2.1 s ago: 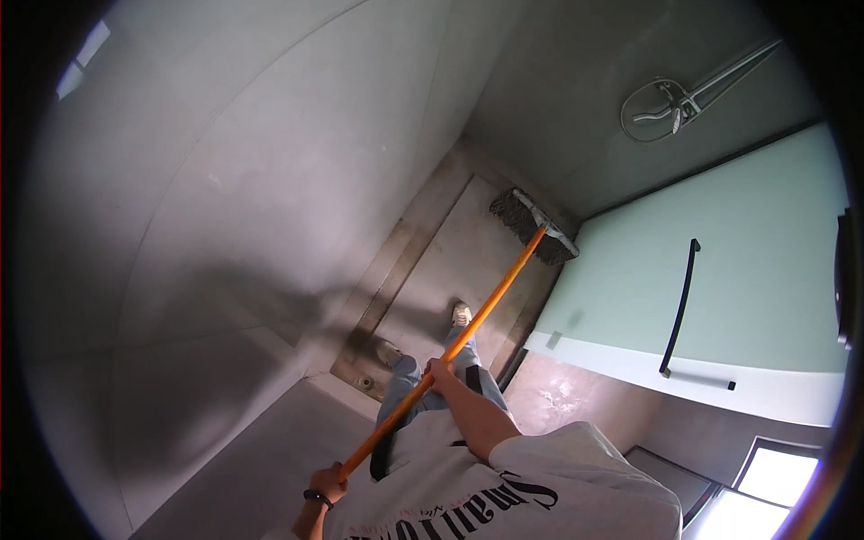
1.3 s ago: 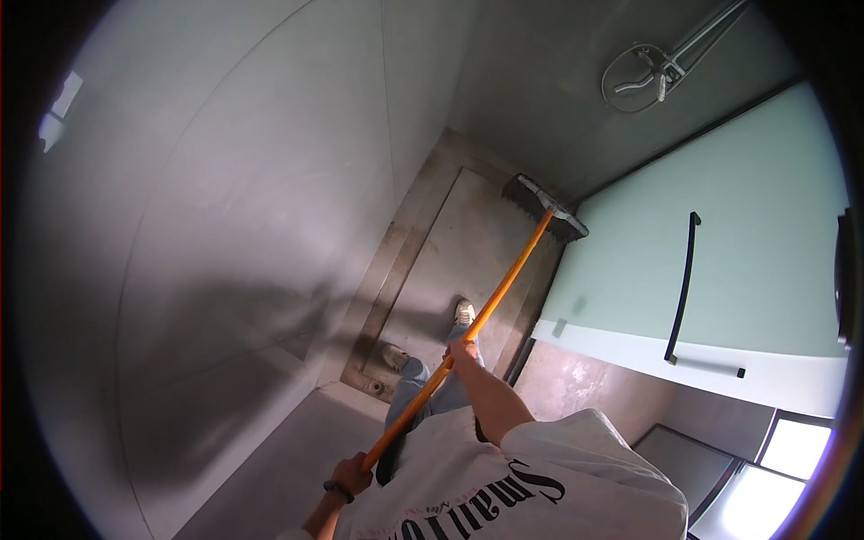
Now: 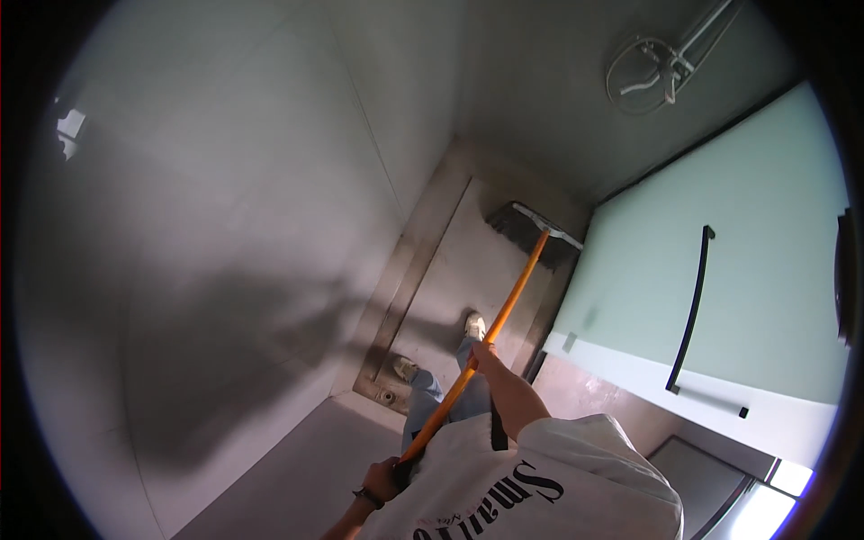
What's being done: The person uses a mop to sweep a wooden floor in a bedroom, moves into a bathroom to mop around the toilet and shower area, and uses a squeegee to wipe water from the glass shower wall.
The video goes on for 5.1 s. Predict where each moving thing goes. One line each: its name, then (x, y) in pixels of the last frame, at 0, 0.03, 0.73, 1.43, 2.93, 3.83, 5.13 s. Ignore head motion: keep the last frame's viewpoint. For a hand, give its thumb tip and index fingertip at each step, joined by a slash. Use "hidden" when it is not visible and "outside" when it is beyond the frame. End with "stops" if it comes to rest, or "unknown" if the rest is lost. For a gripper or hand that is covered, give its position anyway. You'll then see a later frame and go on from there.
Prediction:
mop with orange handle: (499, 321) (506, 320) (486, 339) (504, 324) (497, 305) (477, 333) (485, 328)
left hand: (407, 472)/(404, 461) (410, 470)/(406, 458) (414, 490)/(406, 480) (404, 487)/(414, 471) (394, 469)/(391, 466) (383, 489)/(379, 482) (387, 487)/(385, 474)
right hand: (475, 346)/(474, 350) (478, 341)/(478, 345) (459, 369)/(460, 371) (481, 348)/(493, 348) (465, 352)/(466, 353) (446, 380)/(447, 379) (454, 372)/(458, 372)

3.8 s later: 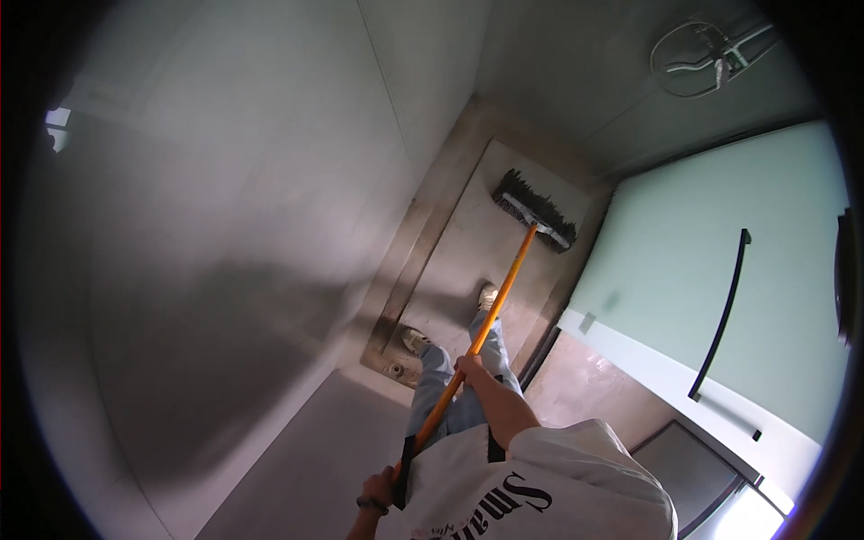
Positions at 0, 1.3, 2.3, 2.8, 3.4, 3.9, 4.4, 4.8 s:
mop with orange handle: (493, 315) (502, 310) (489, 324) (525, 297) (484, 321) (494, 315) (520, 297) (524, 295)
left hand: (395, 482)/(391, 474) (401, 482)/(398, 468) (384, 495)/(381, 474) (403, 462)/(403, 451) (397, 491)/(390, 476) (407, 489)/(397, 487) (403, 485)/(398, 470) (404, 471)/(397, 466)
right hand: (458, 361)/(459, 361) (466, 352)/(470, 351) (449, 365)/(455, 365) (482, 337)/(496, 334) (450, 363)/(452, 363) (463, 344)/(465, 348) (485, 335)/(486, 337) (489, 333)/(492, 332)

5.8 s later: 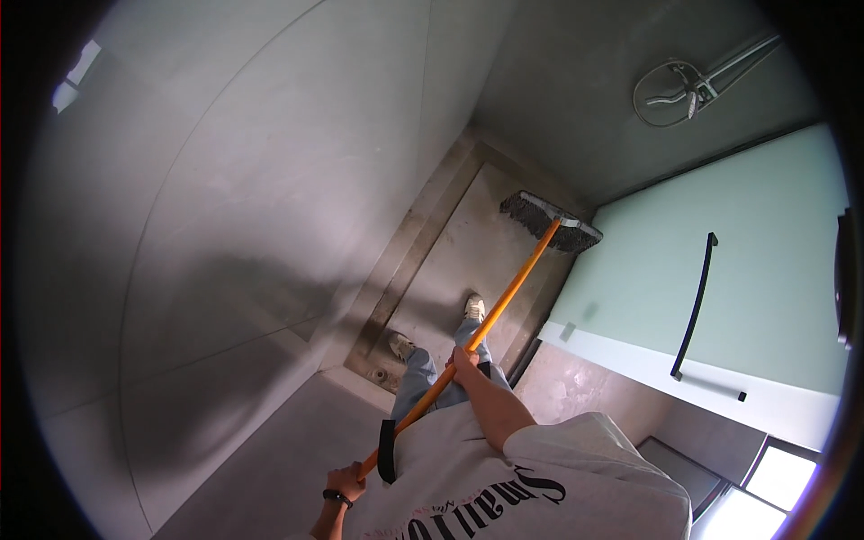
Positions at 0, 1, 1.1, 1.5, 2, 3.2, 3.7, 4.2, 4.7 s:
mop with orange handle: (494, 315) (499, 313) (499, 311) (492, 311) (473, 321) (471, 326) (487, 315) (513, 293) (557, 252)
left hand: (362, 476)/(358, 469) (359, 473)/(356, 465) (359, 469)/(356, 462) (389, 473)/(384, 465) (372, 470)/(360, 460) (372, 492)/(376, 482) (376, 484)/(364, 475) (370, 465)/(362, 457) (386, 434)/(379, 424)
right hand: (454, 350)/(458, 351) (457, 347)/(459, 347) (458, 346)/(460, 346) (460, 342)/(460, 344) (438, 347)/(438, 350) (433, 363)/(448, 359) (443, 354)/(446, 356) (461, 340)/(463, 341) (502, 296)/(506, 297)

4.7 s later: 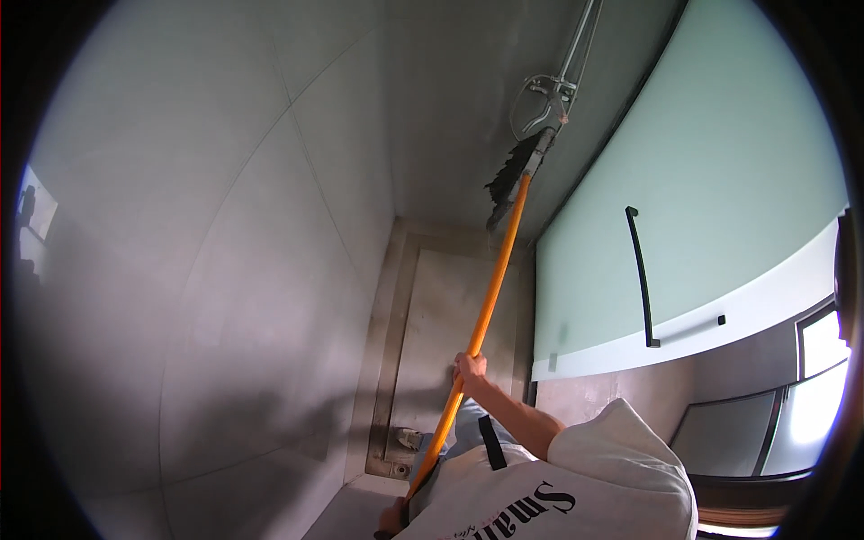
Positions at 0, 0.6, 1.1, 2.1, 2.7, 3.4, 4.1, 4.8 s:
mop with orange handle: (490, 301) (498, 288) (489, 300) (481, 365) (466, 351) (518, 318) (529, 310) (525, 323)
left hand: (410, 509)/(402, 503) (418, 490)/(415, 483) (415, 507)/(413, 498) (445, 532)/(431, 530) (444, 477)/(428, 462) (638, 396)/(617, 394) (627, 471)/(602, 458) outside/(553, 526)
right hand: (458, 358)/(462, 357) (472, 331)/(477, 329) (464, 345)/(469, 344) (466, 398)/(468, 400) (453, 369)/(454, 373) (502, 320)/(503, 323) (525, 295)/(527, 297) (533, 289)/(536, 291)

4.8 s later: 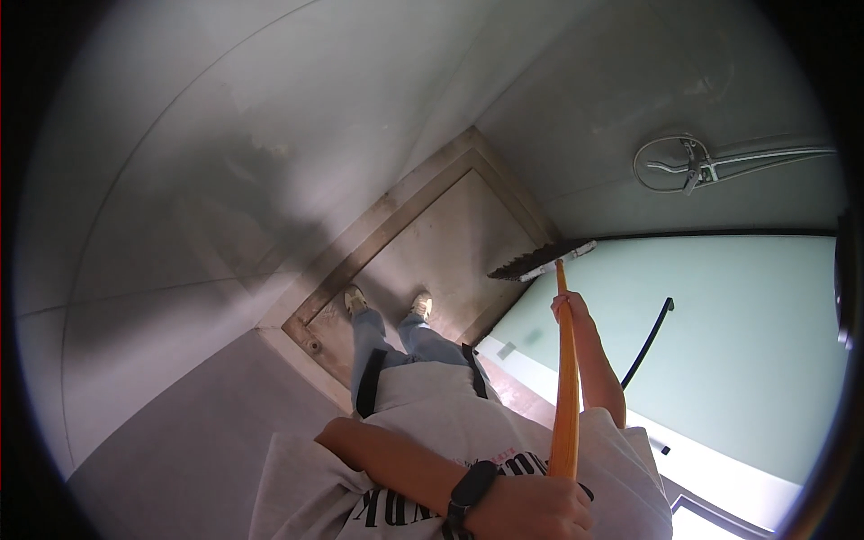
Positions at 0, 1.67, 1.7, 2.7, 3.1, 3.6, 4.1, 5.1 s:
mop with orange handle: (566, 325) (532, 323) (530, 323) (481, 282) (543, 307) (475, 283) (480, 269) (462, 266)
left hand: outside outside/(409, 525) outside/(408, 524) outside outside/(463, 536) outside outside outside
right hand: (561, 290)/(563, 294) (551, 283)/(554, 285) (550, 281)/(553, 283) (477, 217)/(482, 221) (545, 265)/(548, 269) (487, 232)/(491, 236) (468, 217)/(475, 221) (457, 209)/(462, 211)

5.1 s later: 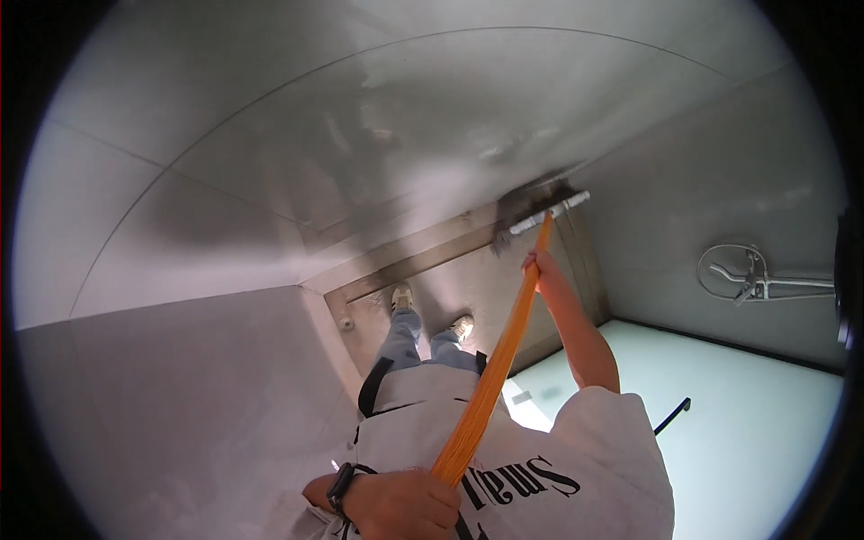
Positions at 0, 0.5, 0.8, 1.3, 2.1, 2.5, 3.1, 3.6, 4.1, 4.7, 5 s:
mop with orange handle: (522, 298) (562, 318) (593, 350) (548, 315) (572, 340) (580, 368) (527, 294) (540, 335) (554, 361) (529, 298) (522, 279)
left hand: outside outside outside/(476, 518) (430, 539)/(404, 519) outside outside/(456, 518) outside outside (436, 535)/(434, 501) outside/(416, 534) outside
right hand: (529, 250)/(532, 252) (561, 275)/(564, 280) (598, 318)/(601, 324) (565, 269)/(567, 273) (576, 295)/(577, 300) (590, 336)/(593, 341) (543, 223)/(547, 229) (557, 274)/(562, 281) (568, 336)/(572, 340) (544, 253)/(544, 257) (530, 221)/(532, 224)

